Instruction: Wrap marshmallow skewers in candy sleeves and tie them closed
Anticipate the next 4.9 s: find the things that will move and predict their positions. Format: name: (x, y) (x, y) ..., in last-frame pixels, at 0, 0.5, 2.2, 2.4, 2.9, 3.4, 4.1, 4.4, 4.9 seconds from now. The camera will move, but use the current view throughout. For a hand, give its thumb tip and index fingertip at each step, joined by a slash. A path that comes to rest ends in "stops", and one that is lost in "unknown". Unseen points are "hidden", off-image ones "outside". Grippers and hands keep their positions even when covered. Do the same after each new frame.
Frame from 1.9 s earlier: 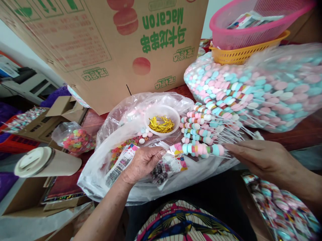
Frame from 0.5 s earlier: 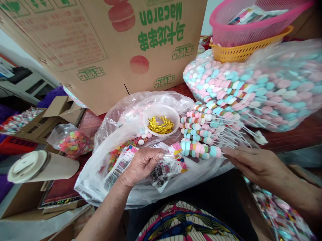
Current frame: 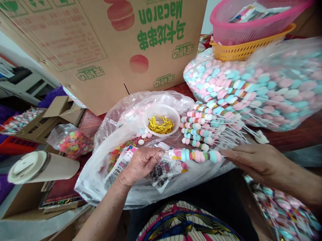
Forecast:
pastel marshmallow skewer: (199, 156) (188, 159) (170, 153) (160, 166) (158, 157) (146, 174) (138, 158) (134, 152) (136, 157)
clear printed candy sleeve: (169, 159) (176, 163) (167, 156) (159, 168) (157, 158) (146, 174) (138, 158) (134, 152) (136, 157)
left hand: (163, 157)/(162, 162) (187, 174)/(182, 163) unknown

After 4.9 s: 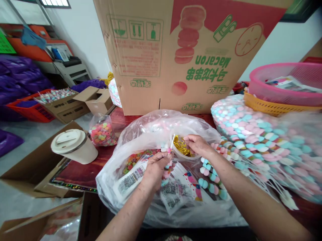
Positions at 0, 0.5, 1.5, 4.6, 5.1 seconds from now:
pastel marshmallow skewer: (167, 167) (175, 171) (179, 189) hidden hidden
clear printed candy sleeve: (167, 167) (175, 171) (178, 190) hidden hidden
gold twist tie: (184, 141) (190, 157) (186, 170) hidden hidden
left hand: (174, 155)/(172, 158) (181, 155)/(179, 158) (187, 172)/(190, 166) (186, 193)/(181, 179) (193, 179)/(194, 181)
right hand: (185, 141)/(183, 144) (190, 157)/(189, 162) (185, 174)/(186, 182) (245, 213)/(243, 214) (200, 181)/(195, 169)

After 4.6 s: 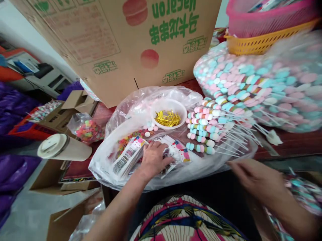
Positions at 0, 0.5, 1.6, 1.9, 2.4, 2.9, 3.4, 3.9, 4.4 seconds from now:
pastel marshmallow skewer: (200, 148) (200, 148) (200, 148) (206, 137) (197, 150) (191, 142) (177, 127) (173, 130) (185, 122)
left hand: (172, 160)/(167, 150) (170, 147)/(172, 149) (168, 146)/(166, 156) (164, 149)/(170, 145) (165, 148)/(171, 144) (182, 158)/(178, 153) (182, 153)/(182, 152) (175, 157)/(175, 145) (169, 155)/(167, 164)
right hand: (221, 161)/(222, 162) (177, 147)/(175, 138) (210, 143)/(210, 148) (228, 147)/(220, 145) (230, 149)/(216, 147) (228, 143)/(213, 144) (180, 147)/(182, 147) (174, 152)/(173, 151) (182, 139)/(190, 150)

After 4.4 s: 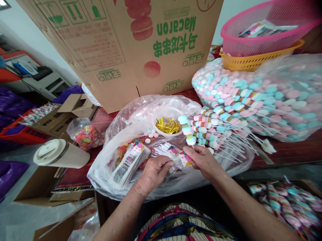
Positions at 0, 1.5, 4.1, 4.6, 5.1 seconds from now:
pastel marshmallow skewer: (187, 131) (199, 146) (199, 156) (188, 153) (184, 155)
clear printed candy sleeve: (176, 161) (168, 160) (192, 161) (179, 155) (178, 156)
left hand: (172, 163)/(169, 172) (159, 152)/(154, 163) (205, 176)/(208, 151) (177, 165)/(177, 154) (185, 171)/(188, 161)
right hand: (185, 147)/(192, 158) (231, 143)/(215, 139) (216, 144)/(203, 147) (207, 151)/(198, 154) (207, 150)/(200, 153)

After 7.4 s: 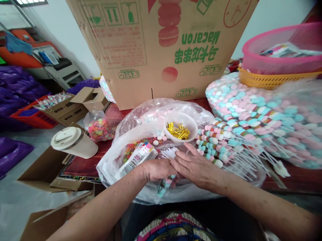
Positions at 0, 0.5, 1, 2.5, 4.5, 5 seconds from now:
pastel marshmallow skewer: (167, 181) (168, 161) (160, 159) (177, 172) hidden hidden
clear printed candy sleeve: (167, 181) (168, 161) (160, 159) (177, 172) hidden hidden
gold twist tie: hidden hidden (186, 126) (181, 155) hidden hidden
left hand: (181, 177)/(179, 181) (170, 156)/(174, 156) (167, 146)/(167, 148) (183, 158)/(184, 162) unknown
right hand: (182, 169)/(171, 164) (174, 148)/(178, 155) (186, 128)/(188, 132) (184, 156)/(187, 160) unknown

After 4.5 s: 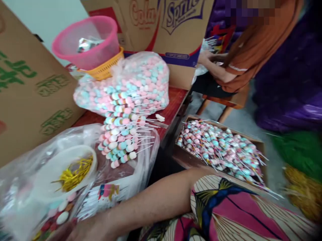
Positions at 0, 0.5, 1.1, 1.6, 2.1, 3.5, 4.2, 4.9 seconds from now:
clear printed candy sleeve: hidden hidden (107, 219) (83, 226) (99, 207) (72, 234) (69, 237) (92, 225)
pastel marshmallow skewer: (123, 159) (123, 159) (123, 159) (123, 159) (123, 159) (113, 174) (113, 176) (116, 192)

